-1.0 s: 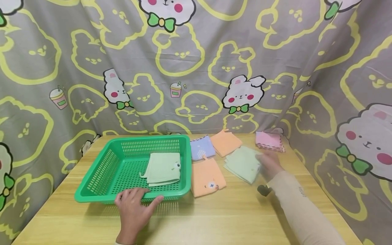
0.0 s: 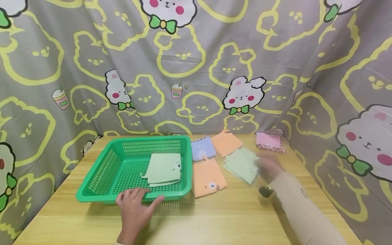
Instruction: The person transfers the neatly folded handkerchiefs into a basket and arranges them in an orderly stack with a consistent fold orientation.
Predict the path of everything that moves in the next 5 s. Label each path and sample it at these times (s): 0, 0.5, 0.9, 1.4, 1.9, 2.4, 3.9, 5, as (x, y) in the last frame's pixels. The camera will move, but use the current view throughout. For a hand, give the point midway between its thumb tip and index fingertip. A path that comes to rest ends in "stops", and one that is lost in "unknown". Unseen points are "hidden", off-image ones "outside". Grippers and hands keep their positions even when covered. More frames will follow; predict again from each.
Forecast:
light green folded handkerchief: (243, 165) (242, 165) (242, 164) (243, 162) (243, 160) (243, 158) (243, 153) (240, 149)
right hand: (255, 161) (254, 163) (251, 164) (253, 162) (253, 159) (253, 156) (249, 148) (245, 144)

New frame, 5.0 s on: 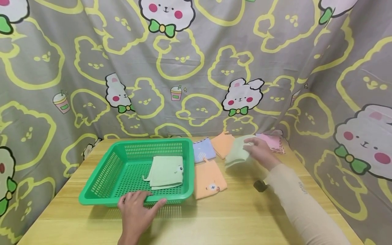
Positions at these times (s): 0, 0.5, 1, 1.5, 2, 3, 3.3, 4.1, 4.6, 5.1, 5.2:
light green folded handkerchief: (239, 150) (238, 149) (237, 149) (235, 148) (234, 147) (231, 145) (228, 144) (224, 141) (221, 140) (218, 138) (217, 138)
right hand: (245, 145) (243, 144) (242, 144) (240, 143) (239, 142) (235, 140) (233, 139) (229, 135) (226, 134) (223, 132) (222, 132)

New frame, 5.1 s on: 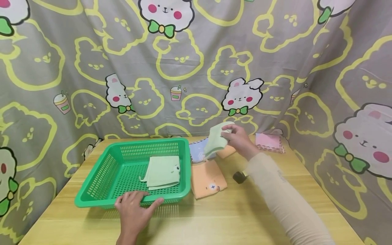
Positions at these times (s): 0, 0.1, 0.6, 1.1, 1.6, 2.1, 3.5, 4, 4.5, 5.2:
light green folded handkerchief: (217, 138) (216, 138) (213, 137) (210, 137) (206, 136) (202, 138) (194, 141) (192, 142) (189, 144) (184, 148)
right hand: (222, 132) (222, 132) (218, 131) (215, 130) (211, 130) (207, 130) (198, 134) (196, 135) (193, 137) (189, 140)

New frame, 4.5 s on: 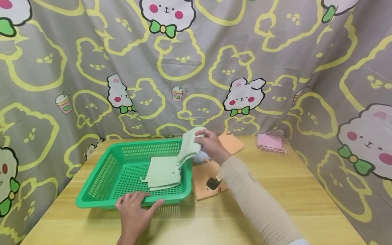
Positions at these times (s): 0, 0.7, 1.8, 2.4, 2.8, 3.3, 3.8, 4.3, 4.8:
light green folded handkerchief: (190, 145) (185, 148) (178, 153) (174, 155) (171, 155) (167, 156) (163, 157) (156, 151) (160, 168)
right hand: (194, 137) (190, 140) (181, 144) (178, 145) (174, 145) (170, 146) (165, 147) (157, 147) (161, 158)

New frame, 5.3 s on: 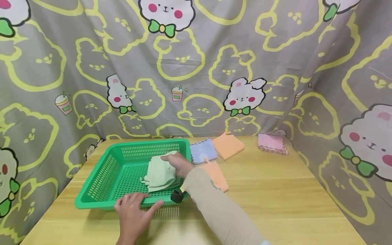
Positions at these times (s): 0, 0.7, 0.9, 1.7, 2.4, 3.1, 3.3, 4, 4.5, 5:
right hand: (165, 158) (169, 156) (168, 156) (166, 157) (170, 155) (171, 153) (169, 154) (166, 152) (172, 148) (181, 141)

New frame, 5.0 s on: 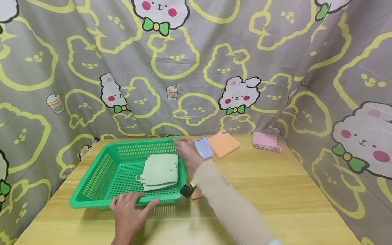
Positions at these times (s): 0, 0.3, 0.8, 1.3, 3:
right hand: (176, 140) (192, 137) (223, 138) (243, 143) unknown

